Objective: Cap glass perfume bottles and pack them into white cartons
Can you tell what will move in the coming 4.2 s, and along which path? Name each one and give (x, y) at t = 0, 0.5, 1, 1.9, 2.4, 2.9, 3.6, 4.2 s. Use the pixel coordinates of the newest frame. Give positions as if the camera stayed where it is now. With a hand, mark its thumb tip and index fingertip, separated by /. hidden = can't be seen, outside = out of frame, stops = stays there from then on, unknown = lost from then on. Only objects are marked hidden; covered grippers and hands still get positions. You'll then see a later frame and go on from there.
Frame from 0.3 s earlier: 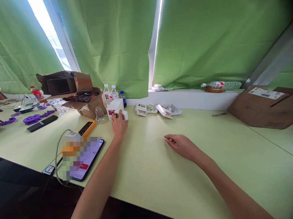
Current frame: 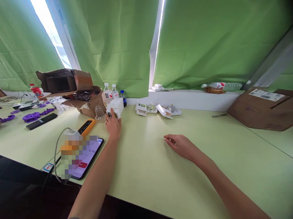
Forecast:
white carton with yellow flower picture: (163, 111) (163, 111) (163, 111) (163, 111) (163, 111) (163, 111) (165, 111) (165, 121)
glass perfume bottle: (172, 108) (172, 108) (172, 108) (172, 108) (172, 108) (172, 108) (174, 109) (176, 120)
white cardboard insert: (177, 112) (177, 112) (177, 112) (177, 112) (177, 112) (177, 112) (179, 113) (182, 125)
left hand: (121, 119)/(112, 110) (118, 120)/(109, 111) (119, 120)/(108, 111) (151, 135)/(147, 128) (151, 135)/(146, 128) (151, 135)/(147, 128) (151, 134)/(147, 128) (149, 132)/(147, 130)
right hand: (167, 140)/(164, 139) (168, 140)/(164, 139) (167, 141)/(164, 140) (170, 139)/(169, 132) (173, 131)/(174, 126) (176, 122)/(176, 115) (175, 121)/(173, 119) (174, 135)/(175, 138)

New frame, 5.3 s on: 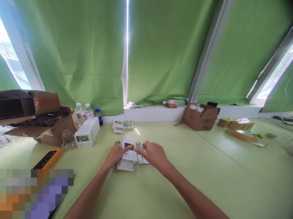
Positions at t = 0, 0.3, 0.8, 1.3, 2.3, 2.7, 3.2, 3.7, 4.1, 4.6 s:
white carton with yellow flower picture: (129, 153) (129, 153) (129, 152) (129, 154) (126, 154) (123, 148) (129, 144) (133, 147) (133, 150) (130, 147)
glass perfume bottle: (140, 148) (139, 149) (140, 147) (141, 145) (144, 137) stops
white cardboard insert: (143, 159) (142, 159) (140, 159) (145, 158) (143, 154) (141, 153) (144, 158) stops
left hand: (129, 146)/(122, 143) (130, 147)/(123, 144) (129, 147)/(122, 143) (131, 149)/(124, 144) (127, 147)/(120, 144) (122, 142)/(116, 139) (128, 139)/(126, 139) (130, 140)/(134, 140) (136, 145)/(126, 134) (129, 140)/(129, 137)
right hand: (136, 150)/(145, 152) (133, 154)/(140, 142) (138, 152)/(141, 143) (143, 148)/(142, 143) (146, 146)/(149, 140) (151, 149)/(148, 140) (136, 146)/(135, 140) unknown

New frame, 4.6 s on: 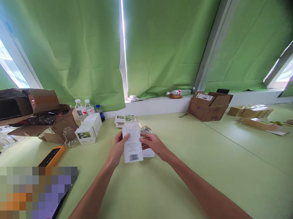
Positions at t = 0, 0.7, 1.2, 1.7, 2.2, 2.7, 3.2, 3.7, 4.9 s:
white carton with yellow flower picture: (132, 142) (141, 140) (139, 137) (138, 135) stops
left hand: (130, 134)/(131, 131) (140, 145)/(135, 134) (139, 142)/(133, 131) (138, 141)/(132, 130) (131, 135)/(133, 129) stops
right hand: (140, 139)/(136, 136) (145, 134)/(141, 136) (143, 138)/(140, 134) (142, 138)/(139, 136) (143, 137)/(139, 139) (144, 136)/(140, 136) (144, 136)/(141, 137) (145, 136)/(142, 137) (146, 135)/(140, 133)

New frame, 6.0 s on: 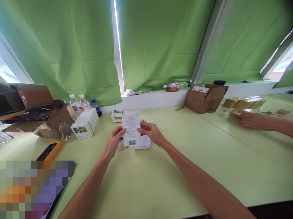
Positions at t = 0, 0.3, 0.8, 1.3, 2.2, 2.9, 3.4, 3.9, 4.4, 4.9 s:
left hand: (126, 129)/(128, 127) (125, 129)/(129, 126) (126, 129)/(129, 127) (128, 130)/(129, 128) (128, 129)/(130, 125) (130, 130)/(132, 125) (126, 128)/(131, 126) (123, 128)/(124, 124) (122, 127)/(120, 124) (126, 129)/(126, 122)
right hand: (139, 130)/(135, 125) (139, 130)/(135, 126) (139, 130)/(135, 127) (140, 127)/(137, 122) (137, 128)/(132, 128) (135, 133)/(132, 126) (134, 131)/(129, 128) (135, 131)/(131, 126) (136, 131)/(137, 119) (140, 127)/(136, 122)

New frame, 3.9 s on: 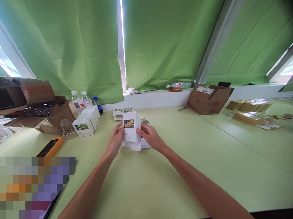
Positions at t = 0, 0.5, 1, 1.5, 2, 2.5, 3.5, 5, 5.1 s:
white carton with yellow flower picture: (131, 128) (131, 127) (134, 126) (133, 127) (134, 128) (138, 126) (136, 126) stops
left hand: (126, 126)/(126, 123) (124, 126)/(122, 123) (129, 128)/(129, 121) (128, 128)/(129, 122) (130, 129)/(130, 122) (130, 133)/(131, 121) (133, 131)/(129, 120) (131, 131)/(129, 121) (130, 130)/(128, 120)
right hand: (138, 130)/(134, 125) (139, 130)/(139, 118) (143, 127)/(139, 122) (141, 133)/(137, 122) (142, 138)/(138, 122) (144, 131)/(141, 120) (142, 133)/(139, 120) (142, 130)/(139, 119) (142, 131)/(139, 118)

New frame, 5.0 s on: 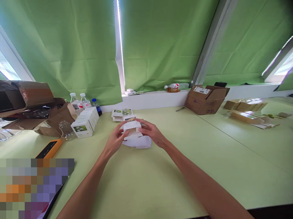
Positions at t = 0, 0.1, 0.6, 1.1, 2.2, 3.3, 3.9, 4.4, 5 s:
left hand: (128, 131)/(127, 122) (128, 130)/(126, 121) (124, 128)/(125, 121) (129, 132)/(127, 122) (133, 139)/(131, 125) stops
right hand: (140, 130)/(136, 120) (140, 131)/(136, 119) (138, 136)/(136, 121) (139, 131)/(136, 122) (141, 140)/(136, 127) (143, 142)/(137, 128) stops

